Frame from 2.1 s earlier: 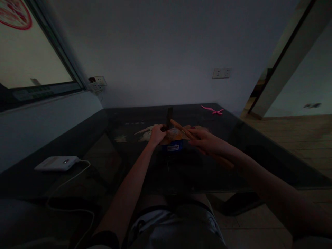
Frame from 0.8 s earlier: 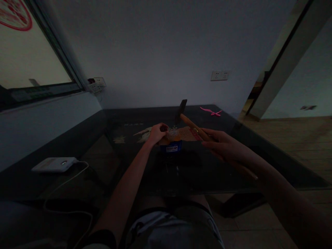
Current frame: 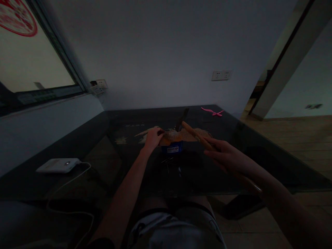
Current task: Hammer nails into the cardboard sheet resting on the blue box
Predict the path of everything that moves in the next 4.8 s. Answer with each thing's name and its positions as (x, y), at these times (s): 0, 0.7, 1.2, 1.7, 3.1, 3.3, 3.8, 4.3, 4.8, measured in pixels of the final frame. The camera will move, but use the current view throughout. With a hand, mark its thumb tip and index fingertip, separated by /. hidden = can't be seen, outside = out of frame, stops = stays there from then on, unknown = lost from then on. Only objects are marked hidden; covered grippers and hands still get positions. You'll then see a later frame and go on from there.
wooden-handled hammer: (204, 142) (201, 150) (201, 150) (201, 149) (223, 152) (223, 151) (214, 147) (202, 143) (195, 136)
small metal nail: hidden hidden hidden hidden (170, 159) (171, 159) (168, 128) (170, 132) (171, 131)
left hand: (163, 134)/(164, 133) (162, 132)/(163, 132) (163, 133)/(163, 133) (163, 134)/(163, 134) (168, 171)/(169, 171) (169, 173)/(169, 172) (168, 129)/(168, 128) (171, 131)/(171, 130) (171, 131)/(171, 130)
right hand: (202, 153)/(197, 140) (199, 160)/(193, 148) (199, 160)/(193, 148) (199, 161)/(193, 148) (223, 165)/(216, 148) (224, 165)/(216, 148) (213, 158)/(207, 144) (200, 152)/(195, 141) (192, 143)/(186, 134)

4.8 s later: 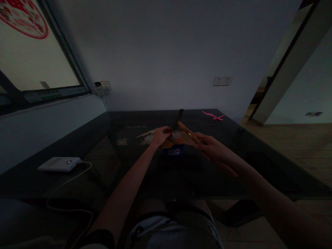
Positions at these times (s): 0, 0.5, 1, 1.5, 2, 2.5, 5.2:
wooden-handled hammer: (196, 139) (195, 134) (195, 132) (195, 134) (195, 138) (196, 137) hidden
left hand: (172, 134)/(172, 132) (172, 135)/(172, 134) (172, 135)/(172, 134) (172, 136)/(172, 135) (172, 136)/(172, 135) (171, 136)/(172, 135) (170, 146)/(168, 141)

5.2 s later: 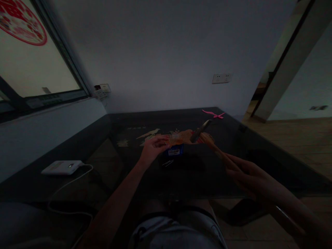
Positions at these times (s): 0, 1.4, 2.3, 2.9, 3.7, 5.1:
wooden-handled hammer: hidden (213, 148) (194, 135) (196, 132) (196, 134) (197, 136)
small metal nail: (168, 142) (173, 133) (172, 135) stops
left hand: (169, 146)/(168, 141) (174, 134)/(174, 133) (173, 136)/(173, 134) (173, 136)/(173, 135) (173, 137)/(173, 135) (169, 137)/(170, 133)

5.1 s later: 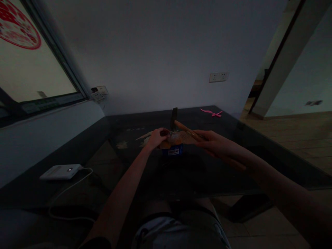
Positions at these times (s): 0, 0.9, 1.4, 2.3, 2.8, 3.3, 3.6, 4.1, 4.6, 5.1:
wooden-handled hammer: (195, 136) (199, 139) (201, 140) (209, 143) (226, 154) (227, 161) (228, 163) (226, 162) (223, 161) (222, 161)
small metal nail: hidden hidden hidden hidden (164, 163) (156, 157) (155, 156) (159, 144) (169, 128) (173, 132)
left hand: (168, 137)/(169, 133) (164, 135)/(164, 134) (164, 136)/(164, 136) (161, 140)/(162, 138) (162, 165)/(163, 164) (155, 159)/(157, 159) (153, 157)/(153, 156) (158, 145)/(158, 143) (169, 128)/(168, 128) (174, 132)/(172, 131)
right hand: (195, 145)/(187, 136) (199, 148)/(192, 135) (201, 148)/(194, 135) (207, 151)/(201, 139) (228, 169)/(220, 153) (229, 175)/(221, 158) (229, 176)/(221, 159) (226, 173)/(217, 156) (222, 170)/(214, 156) (221, 170)/(213, 155)

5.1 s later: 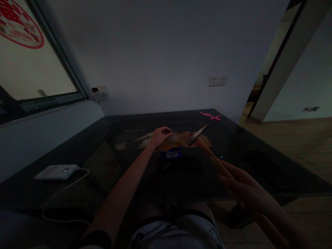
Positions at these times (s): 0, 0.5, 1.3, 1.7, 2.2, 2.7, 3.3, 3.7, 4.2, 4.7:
wooden-handled hammer: (220, 165) (209, 151) (193, 133) (194, 134) (193, 136) (192, 141) (193, 139) (193, 138) (188, 141) (190, 142)
small metal nail: (172, 134) (173, 137) (173, 137) (173, 137) (172, 138) (171, 138) (172, 137) (173, 137) (167, 138) (168, 138)
left hand: (173, 134)/(171, 133) (174, 137)/(173, 136) (174, 138)/(173, 137) (173, 138)/(173, 137) (173, 138)/(173, 137) (173, 138)/(173, 137) (173, 137)/(173, 136) (173, 138)/(173, 136) (167, 138)/(167, 136) (168, 138)/(168, 136)

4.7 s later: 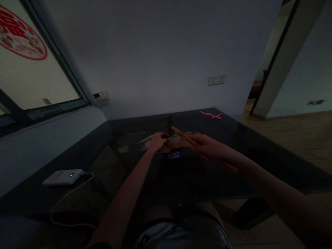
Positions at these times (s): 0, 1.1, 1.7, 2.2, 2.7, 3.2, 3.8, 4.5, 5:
wooden-handled hammer: (191, 141) (190, 142) (193, 138) (191, 141) (194, 139) (195, 140) (209, 148) (224, 169) (224, 170)
left hand: (169, 139)/(170, 137) (169, 139)/(170, 137) (172, 138)/(172, 136) (173, 139)/(172, 138) (173, 139)/(172, 138) (172, 138)/(173, 137) (170, 138)/(170, 137) (173, 167)/(172, 164) (171, 164)/(171, 165)
right hand: (191, 149)/(183, 140) (191, 150)/(183, 141) (192, 147)/(185, 140) (193, 149)/(185, 141) (194, 147)/(186, 139) (195, 149)/(190, 137) (207, 158)/(202, 147) (231, 189)/(224, 172) (229, 190)/(224, 173)

